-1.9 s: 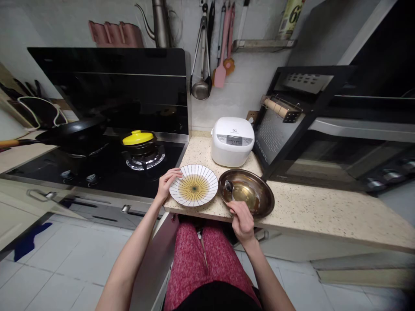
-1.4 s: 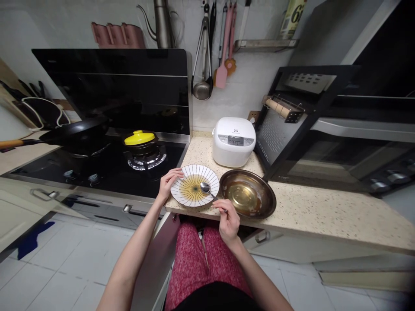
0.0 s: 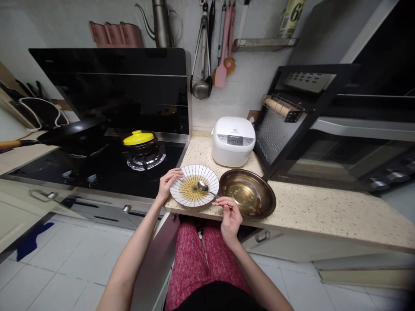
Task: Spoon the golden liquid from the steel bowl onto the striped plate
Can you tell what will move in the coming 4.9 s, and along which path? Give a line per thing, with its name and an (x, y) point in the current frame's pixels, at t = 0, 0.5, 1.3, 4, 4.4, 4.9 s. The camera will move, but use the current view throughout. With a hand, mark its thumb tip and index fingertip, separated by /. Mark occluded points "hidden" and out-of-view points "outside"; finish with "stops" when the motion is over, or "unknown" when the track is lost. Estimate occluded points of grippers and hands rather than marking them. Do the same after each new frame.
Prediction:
metal spoon: (209, 192) (227, 190) (239, 195) hidden (204, 196) (209, 192)
left hand: (177, 175)/(183, 179) (177, 175)/(183, 179) (177, 175)/(182, 179) (204, 228)/(226, 215) (173, 180)/(179, 179) (176, 181)/(184, 181)
right hand: (226, 204)/(219, 206) (245, 204)/(238, 206) (247, 214)/(239, 211) unknown

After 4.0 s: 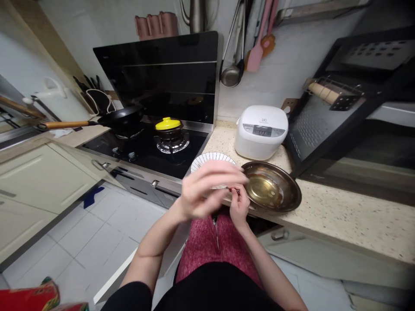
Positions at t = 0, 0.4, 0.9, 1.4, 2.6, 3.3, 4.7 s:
metal spoon: hidden (223, 181) (227, 178) (237, 176) (256, 182) (223, 181) (233, 178)
left hand: (220, 194)/(241, 187) (195, 163)/(200, 163) (198, 165)/(204, 165) stops

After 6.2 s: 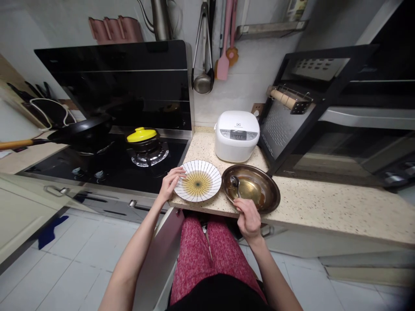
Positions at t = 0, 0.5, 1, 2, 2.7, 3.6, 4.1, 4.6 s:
metal spoon: (237, 189) (215, 189) (207, 191) (210, 190) (219, 188) (242, 190) (239, 190) (212, 189)
right hand: (241, 208)/(231, 204) (228, 202)/(221, 204) (219, 199)/(212, 201) (224, 198)/(217, 201) (237, 198)/(230, 200) (250, 202)/(242, 201) (245, 205)/(236, 202) (226, 200)/(219, 202)

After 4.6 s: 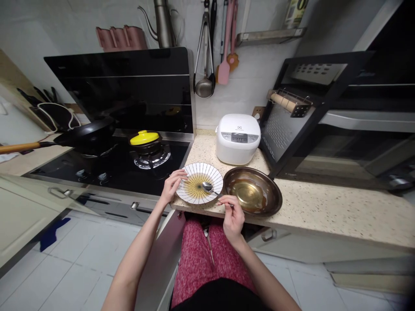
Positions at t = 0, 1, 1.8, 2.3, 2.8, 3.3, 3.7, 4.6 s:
metal spoon: (213, 192) (209, 194) (213, 191) (216, 190) (236, 187) (243, 191) (241, 190) (210, 194)
right hand: (228, 203)/(221, 204) (221, 201)/(215, 202) (229, 201)/(222, 203) (233, 201)/(226, 202) (255, 200)/(248, 201) (248, 204)/(240, 201) (246, 205)/(236, 202) (222, 202)/(215, 203)

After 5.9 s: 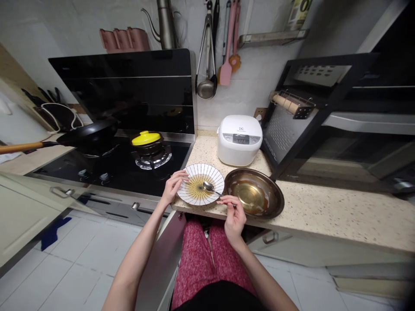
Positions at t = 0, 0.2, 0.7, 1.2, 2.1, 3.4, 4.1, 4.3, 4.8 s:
metal spoon: (215, 193) (218, 192) (231, 190) (243, 190) (240, 193) (219, 192) (211, 194) (211, 193) (216, 190)
right hand: (230, 202)/(223, 204) (233, 202)/(226, 204) (250, 202)/(243, 203) (256, 204)/(249, 204) (246, 209)/(236, 202) (232, 203)/(225, 204) (223, 201)/(216, 202) (225, 201)/(218, 204) (231, 201)/(224, 204)

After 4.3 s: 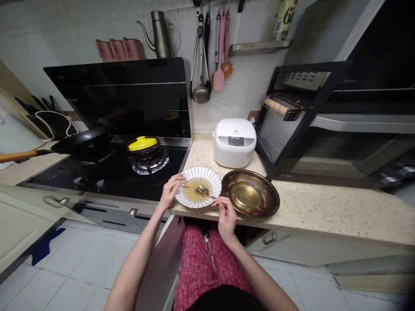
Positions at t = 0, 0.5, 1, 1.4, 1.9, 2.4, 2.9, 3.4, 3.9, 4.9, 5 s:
metal spoon: (209, 195) (214, 192) (215, 193) (230, 191) (242, 193) (241, 193) (214, 194) (207, 198) (205, 197) (228, 193) (234, 192)
right hand: (222, 202)/(215, 206) (229, 202)/(221, 205) (232, 203)/(225, 205) (248, 203)/(241, 204) (252, 206)/(247, 205) (246, 209)/(238, 208) (230, 205)/(223, 208) (221, 204)/(215, 207) (220, 205)/(214, 208) (246, 204)/(240, 204) (252, 204)/(245, 204)

